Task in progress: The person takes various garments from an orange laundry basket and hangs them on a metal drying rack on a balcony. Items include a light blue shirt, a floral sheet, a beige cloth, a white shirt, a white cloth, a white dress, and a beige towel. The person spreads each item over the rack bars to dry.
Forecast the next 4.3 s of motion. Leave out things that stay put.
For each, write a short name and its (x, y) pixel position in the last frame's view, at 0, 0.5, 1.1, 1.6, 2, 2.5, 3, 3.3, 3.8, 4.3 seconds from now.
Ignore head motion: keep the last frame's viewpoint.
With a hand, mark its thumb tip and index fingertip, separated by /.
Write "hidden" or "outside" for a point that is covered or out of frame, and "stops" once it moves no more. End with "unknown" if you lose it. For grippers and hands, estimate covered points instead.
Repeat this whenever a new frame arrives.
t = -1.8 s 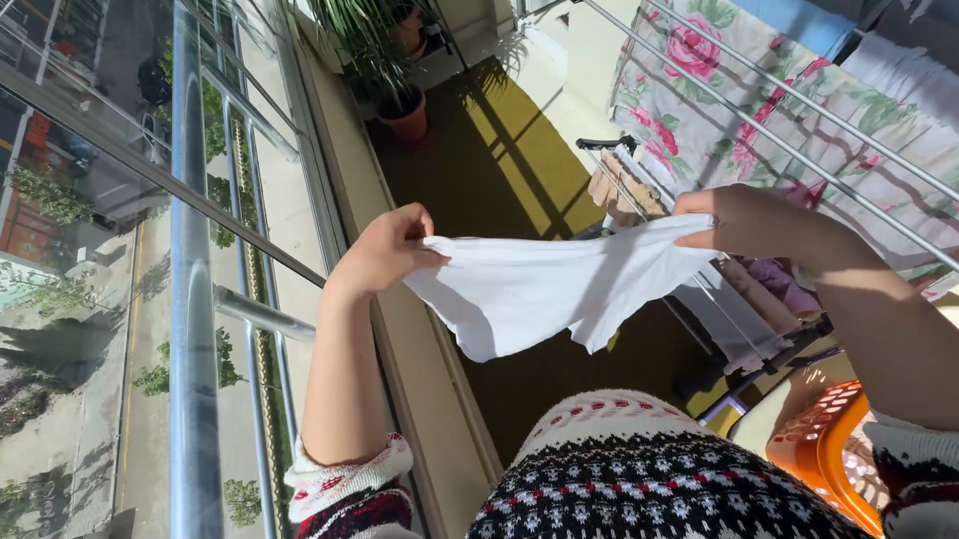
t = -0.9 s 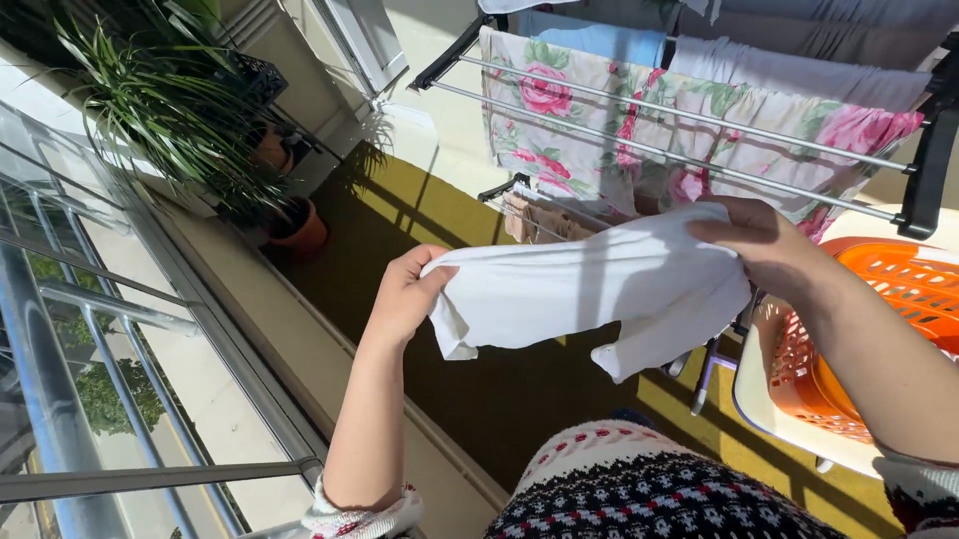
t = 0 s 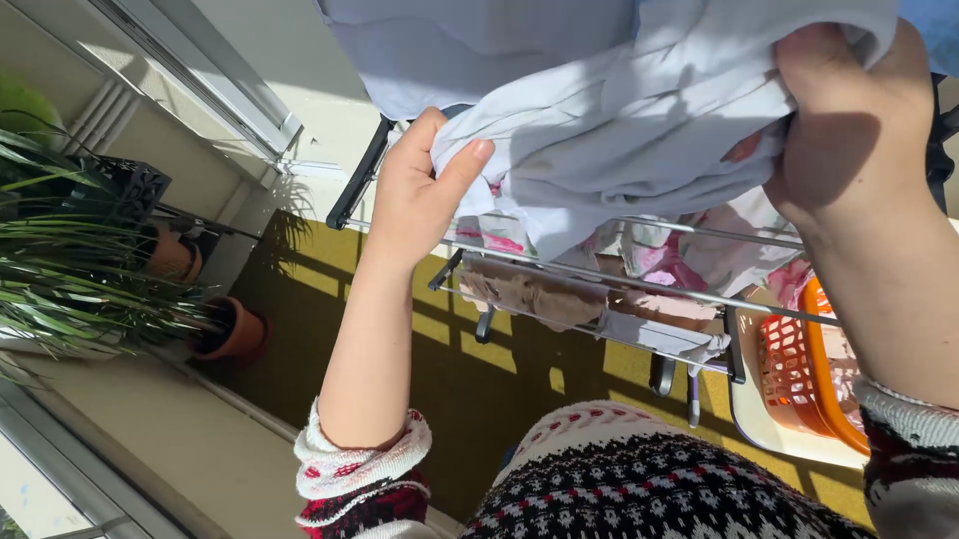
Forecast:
small white shirt: (629, 127) (560, 261) (622, 206) (609, 225) (630, 251) (608, 248) (398, 236) stops
left hand: (486, 146)/(460, 163) (495, 240)/(490, 216) (520, 147)/(532, 99) (555, 256)/(570, 227) (525, 208)/(529, 201) (512, 212)/(517, 202) (634, 243)/(644, 232) (799, 347)/(807, 335) (946, 418)/(946, 410) (824, 381)/(830, 376)
right hand: (788, 45)/(755, 56) (636, 281)/(659, 280) (717, 229)/(771, 180) (683, 293)/(685, 261) (749, 261)/(757, 249) (717, 248)/(718, 229) (748, 281)/(748, 273) (861, 425)/(858, 417) outside outside

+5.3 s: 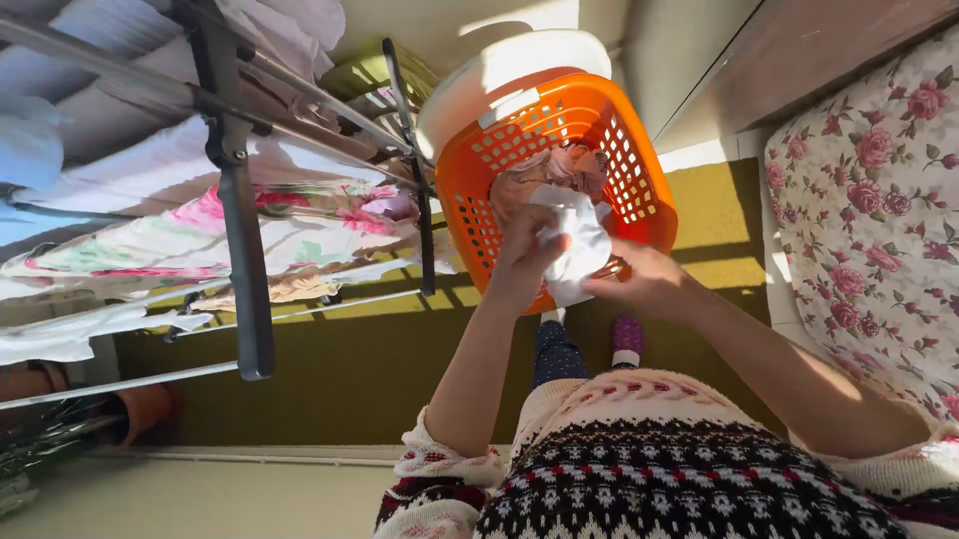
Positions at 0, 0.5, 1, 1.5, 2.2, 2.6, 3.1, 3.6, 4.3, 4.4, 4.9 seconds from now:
white bra with thin straps: (574, 240) (418, 306) (289, 408) (281, 423) (183, 485) (228, 453) (245, 421) (199, 342) (250, 349) (244, 336) (163, 348)
left hand: (567, 243)/(555, 225) (341, 369)/(313, 343) (227, 493)/(207, 487) (246, 455)/(246, 459) (227, 482)/(255, 456) (245, 449)/(245, 450) (252, 403)/(265, 394) (218, 324)/(191, 314) (238, 311)/(220, 287) (224, 308)/(209, 289) (311, 321)/(308, 305)
right hand: (588, 287)/(590, 250) (440, 163)/(429, 185) (345, 234)/(338, 245) (357, 351)/(357, 329) (233, 468)/(240, 465) (284, 416)/(295, 414) (313, 416)/(319, 400) (275, 327)/(274, 301) (338, 323)/(338, 298) (336, 324)/(334, 298) (343, 329)/(336, 297)

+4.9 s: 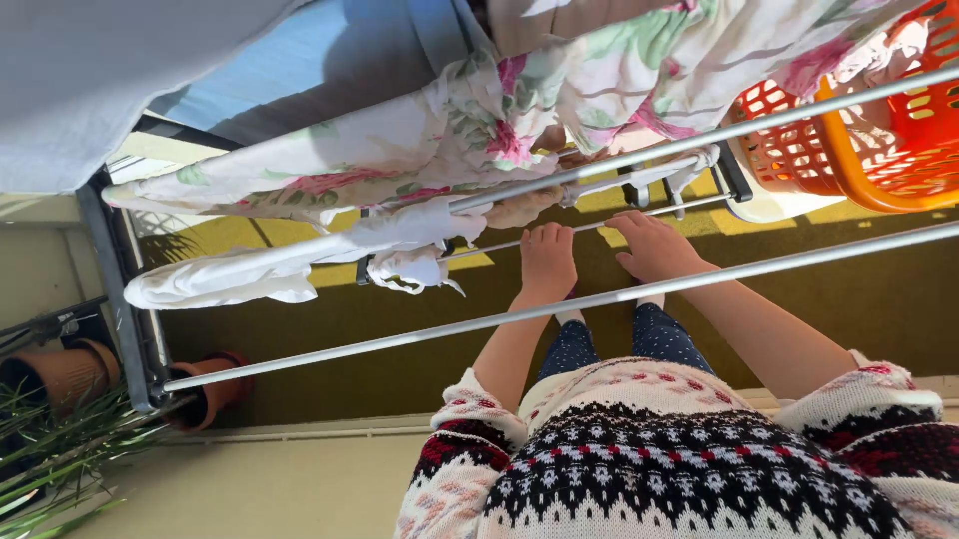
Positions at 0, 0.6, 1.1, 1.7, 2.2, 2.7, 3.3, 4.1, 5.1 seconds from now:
larger white undershirt: (858, 95) (858, 95) (858, 95) (880, 89) outside outside outside outside outside
left hand: (562, 255)/(565, 235) (769, 220)/(770, 201) (792, 173)/(782, 148) (851, 154)/(847, 148) (949, 204)/(924, 183) (949, 146)/(940, 129) outside outside outside
right hand: (621, 260)/(611, 224) (818, 233)/(822, 201) (954, 192)/(950, 166) outside outside outside outside outside outside

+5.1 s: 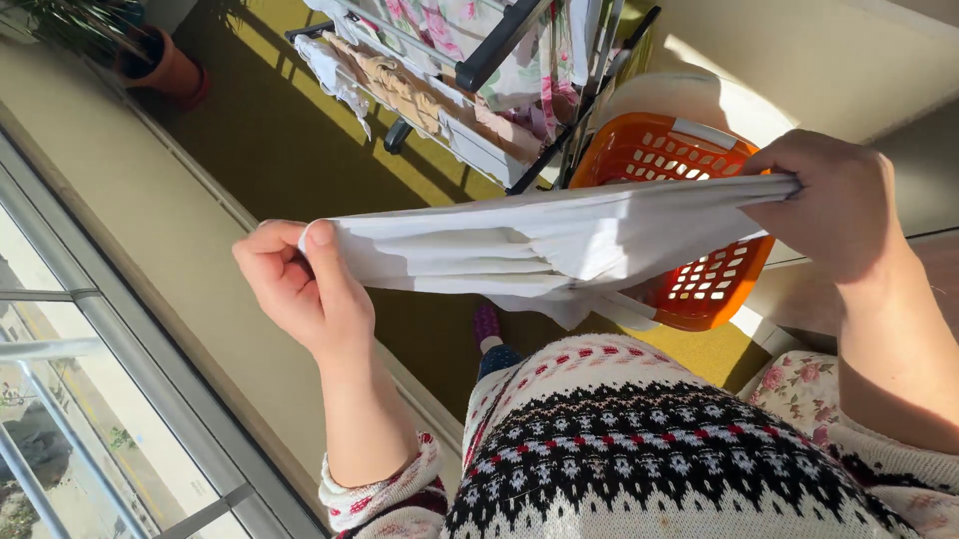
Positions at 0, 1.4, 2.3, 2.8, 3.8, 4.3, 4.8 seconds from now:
larger white undershirt: (554, 247) (279, 227) (292, 192) outside (448, 226) (581, 124) (579, 207)
left hand: (315, 225)/(307, 242) (234, 257)/(229, 255) (136, 204)/(139, 207) outside (293, 168)/(340, 193) outside (535, 117)/(517, 117)
right hand: (732, 209)/(744, 181) (338, 215)/(330, 207) (412, 115)/(421, 106) outside (588, 227)/(529, 225) (822, 142)/(889, 91) (664, 190)/(670, 219)

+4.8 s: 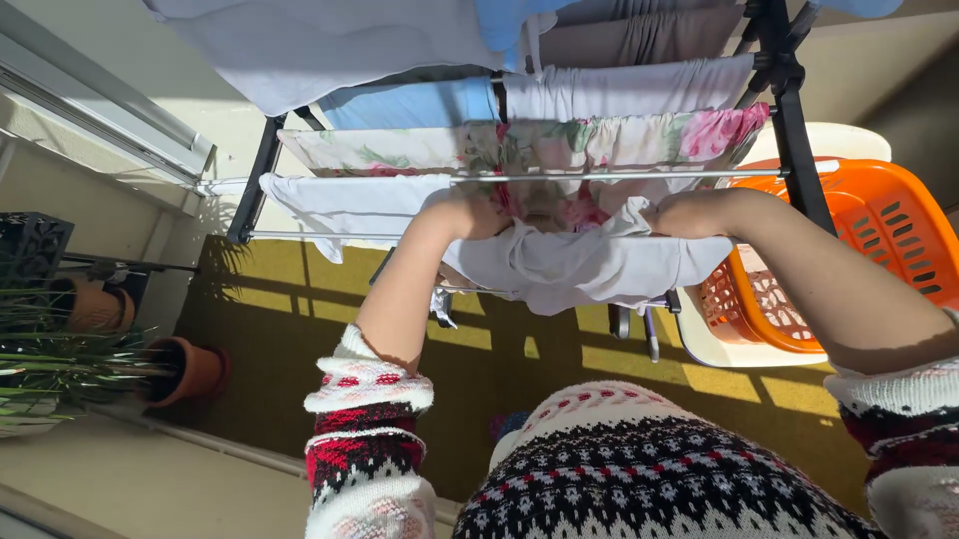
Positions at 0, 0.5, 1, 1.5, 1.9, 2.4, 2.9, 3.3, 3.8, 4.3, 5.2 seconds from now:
larger white undershirt: (584, 262) (639, 277) (658, 286) (609, 289) (618, 284) (591, 283) (453, 256) (500, 262) (431, 304) stops
left hand: (514, 217)/(498, 225) (575, 289)/(573, 241) (594, 260)/(591, 249) (477, 269)/(464, 273) (469, 273)/(460, 273) (392, 245)/(399, 253) (288, 186)/(299, 191) (286, 189)/(292, 196) (555, 328)/(545, 320) (820, 410)/(820, 397) (740, 347)/(729, 340)
right hand: (641, 215)/(658, 235) (734, 295)/(762, 278) (747, 295)/(752, 295) (737, 297)/(757, 287) (769, 283)/(765, 284) (759, 249)/(784, 237) (595, 243)/(614, 205) (702, 223)/(711, 222) (695, 353)/(704, 337) (894, 490)/(894, 474) outside

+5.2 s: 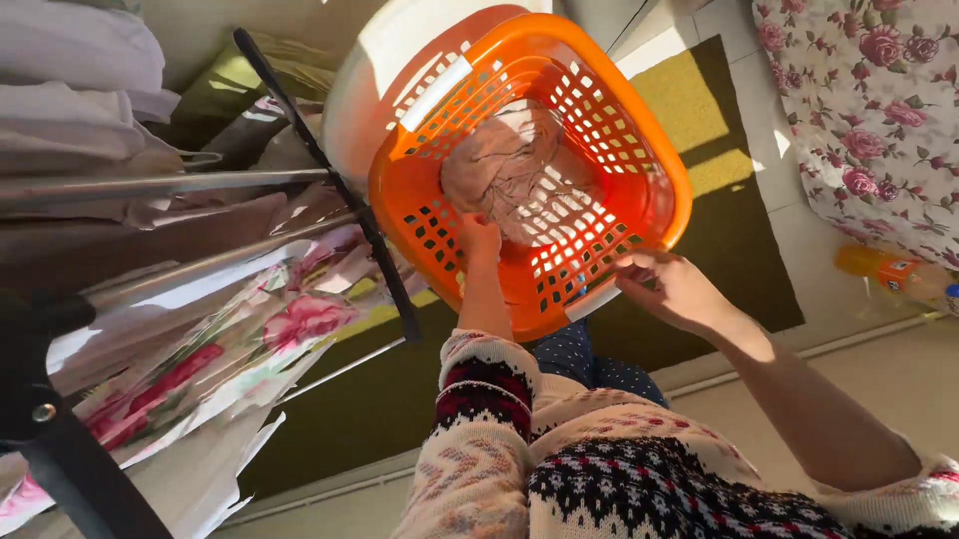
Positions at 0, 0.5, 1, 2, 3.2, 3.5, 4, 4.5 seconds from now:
beige towel: (506, 168) (516, 183) (518, 256) outside outside outside outside outside
left hand: (493, 225)/(484, 222) (518, 230)/(517, 226) (560, 313)/(590, 243) outside outside outside outside outside
right hand: (620, 284)/(612, 268) (619, 263)/(611, 250) (574, 239)/(555, 180) outside (112, 360)/(130, 346) (53, 368)/(54, 370) (386, 484)/(409, 491) (388, 497)/(394, 510)

